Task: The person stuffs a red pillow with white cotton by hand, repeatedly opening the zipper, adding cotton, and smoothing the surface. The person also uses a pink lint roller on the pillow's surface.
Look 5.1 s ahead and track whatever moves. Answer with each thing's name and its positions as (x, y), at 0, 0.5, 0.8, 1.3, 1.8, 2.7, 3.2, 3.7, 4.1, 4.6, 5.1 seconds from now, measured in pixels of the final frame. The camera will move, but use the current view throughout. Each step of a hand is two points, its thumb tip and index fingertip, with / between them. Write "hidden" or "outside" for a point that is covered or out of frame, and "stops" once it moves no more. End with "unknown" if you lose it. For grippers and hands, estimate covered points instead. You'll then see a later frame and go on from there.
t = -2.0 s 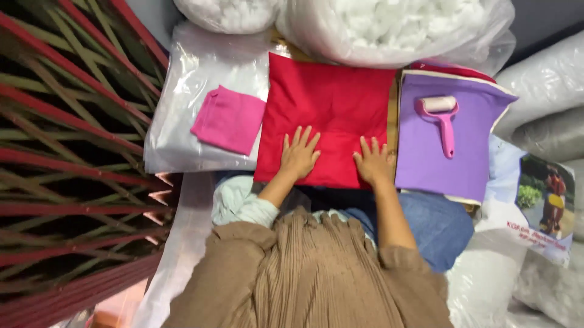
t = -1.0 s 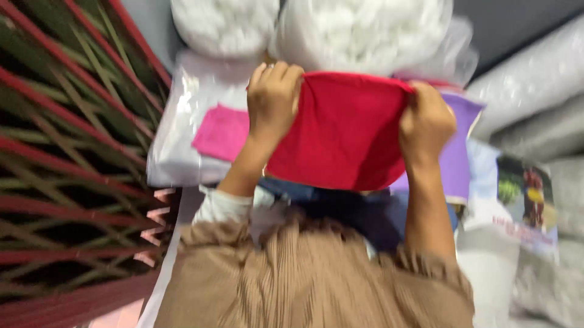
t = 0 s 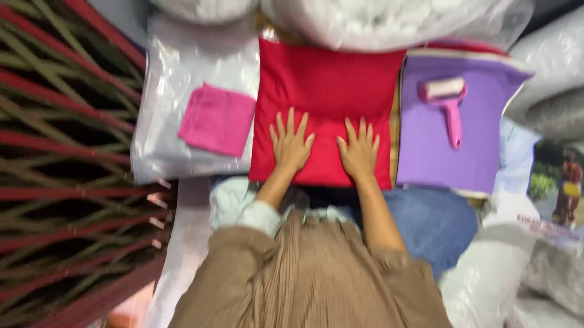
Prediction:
left hand: (313, 135)/(305, 114) (313, 112)/(304, 91) (322, 79)/(319, 57) (302, 117)/(294, 96) (311, 143)/(306, 121) (318, 106)/(313, 88) (319, 75)/(310, 56) (317, 119)/(310, 94) (318, 144)/(312, 121) (306, 153)/(300, 132) (319, 154)/(316, 139)
right hand: (338, 138)/(346, 118) (344, 110)/(354, 92) (336, 81)/(344, 67) (352, 114)/(365, 95) (348, 141)/(355, 122) (346, 106)/(356, 88) (348, 77)/(363, 64) (343, 118)/(354, 99) (347, 144)/(358, 126) (369, 141)/(375, 128) (330, 188)/(320, 152)

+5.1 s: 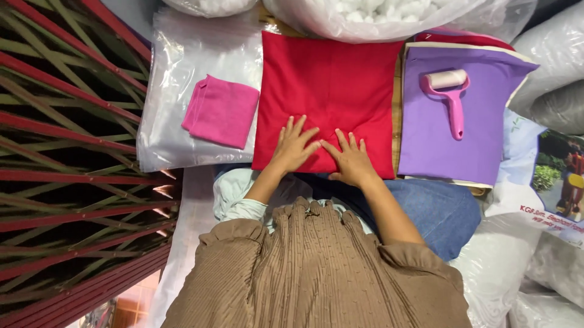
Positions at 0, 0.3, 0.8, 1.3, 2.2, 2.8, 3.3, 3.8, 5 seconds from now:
red zippered pillow cover: (327, 104) (332, 91) (347, 85) (345, 106) (334, 93) (334, 106) (368, 101) (372, 117) (342, 106)
left hand: (320, 144)/(318, 130) (295, 146)/(306, 130) (301, 107)/(301, 104) (304, 140)/(303, 139) (261, 115)/(261, 111) (294, 172)/(290, 157) (285, 89)/(286, 90) (279, 67)/(289, 70) (300, 96)/(307, 91)
right hand: (332, 178)/(322, 142) (354, 142)/(347, 124) (388, 103)/(387, 86) (308, 138)/(309, 133) (422, 129)/(418, 121) (381, 162)/(379, 143) (464, 87)/(453, 75) (492, 101)/(486, 80) (402, 111)/(388, 90)

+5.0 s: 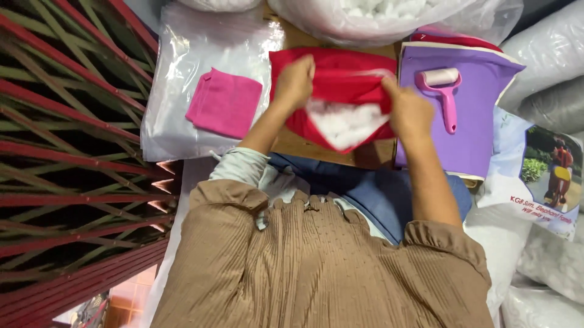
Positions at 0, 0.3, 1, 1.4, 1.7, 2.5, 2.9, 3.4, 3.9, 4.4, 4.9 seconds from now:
red zippered pillow cover: (339, 96) (370, 75) (342, 78) (339, 82) (340, 69) (335, 75) (346, 77) (342, 78) (342, 81) (339, 94) (339, 86)
left hand: (300, 84)/(307, 78) (321, 47)/(319, 44) (312, 92)/(317, 81) (308, 88)/(311, 63) (311, 59)/(313, 59) (317, 89)/(321, 54) (321, 74)/(327, 67) (306, 87)/(315, 73) (346, 139)/(349, 116) (320, 125)/(324, 100) (336, 124)/(338, 93)
right hand: (396, 98)/(384, 79) (456, 82)/(446, 70) (402, 108)/(402, 84) (383, 93)/(378, 66) (382, 75)/(384, 51) (384, 73)/(372, 56) (393, 79)/(383, 78) (389, 81)/(381, 71) (380, 89)/(374, 80) (322, 150)/(318, 138) (338, 91)/(335, 74)

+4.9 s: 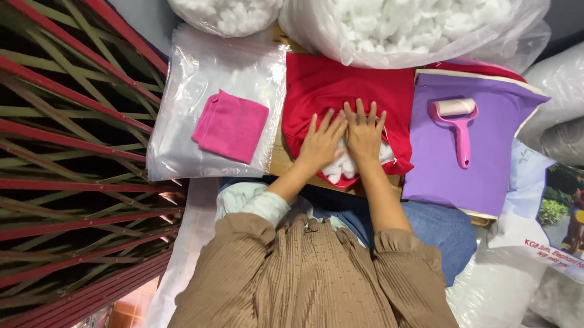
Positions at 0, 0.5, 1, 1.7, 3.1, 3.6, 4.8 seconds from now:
red zippered pillow cover: (349, 114) (348, 108) (347, 116) (346, 112) (343, 125) (371, 151) (397, 119)
left hand: (344, 151)/(347, 121) (332, 127)/(335, 105) (332, 156)/(338, 127) (335, 148)/(338, 124) (300, 111)/(299, 114) (278, 78)/(292, 82) (292, 63)/(293, 67)
right hand: (346, 119)/(345, 102) (350, 113)/(348, 96) (336, 149)/(341, 127) (337, 146)/(345, 124) (404, 162)/(407, 160) (485, 120)/(499, 104) (507, 119)/(512, 103)

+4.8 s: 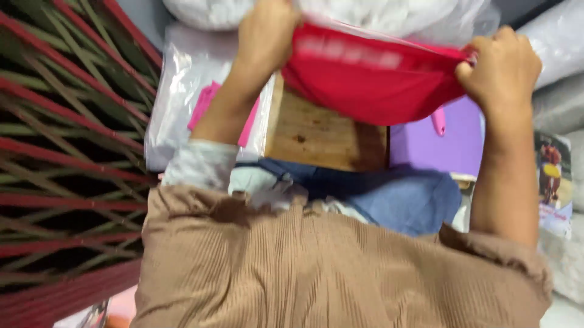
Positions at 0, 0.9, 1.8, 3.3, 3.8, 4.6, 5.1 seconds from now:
red zippered pillow cover: (376, 73) (360, 97) (361, 66) (335, 81) (330, 89) (336, 80) (336, 80)
left hand: (282, 27)/(283, 30) (286, 79)/(287, 56) (294, 24)/outside (308, 70)/(313, 65) (306, 98)/(315, 94) (366, 21)/outside unknown
right hand: (467, 64)/(468, 51) (430, 82)/(425, 68) (450, 40)/(453, 60) (370, 91)/(370, 76) (362, 94)/(358, 84) (384, 17)/outside outside

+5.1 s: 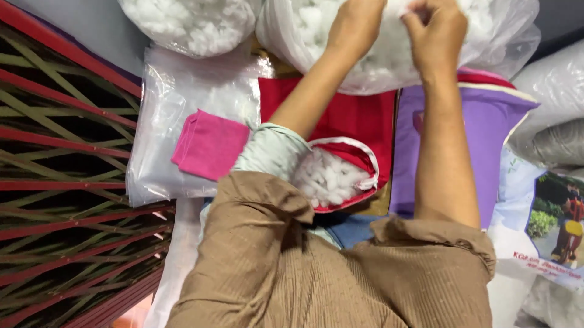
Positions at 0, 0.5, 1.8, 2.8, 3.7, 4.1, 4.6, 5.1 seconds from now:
handful of white cotton: (394, 20) (405, 75) (322, 182) hidden hidden hidden hidden hidden
right hand: (405, 13)/(408, 10) (426, 78)/(428, 82) (321, 196)/(336, 173) (329, 164)/(341, 138) (325, 166)/(335, 144) (332, 172)/(338, 151) (373, 44)/(383, 8) (394, 36)/(387, 11)

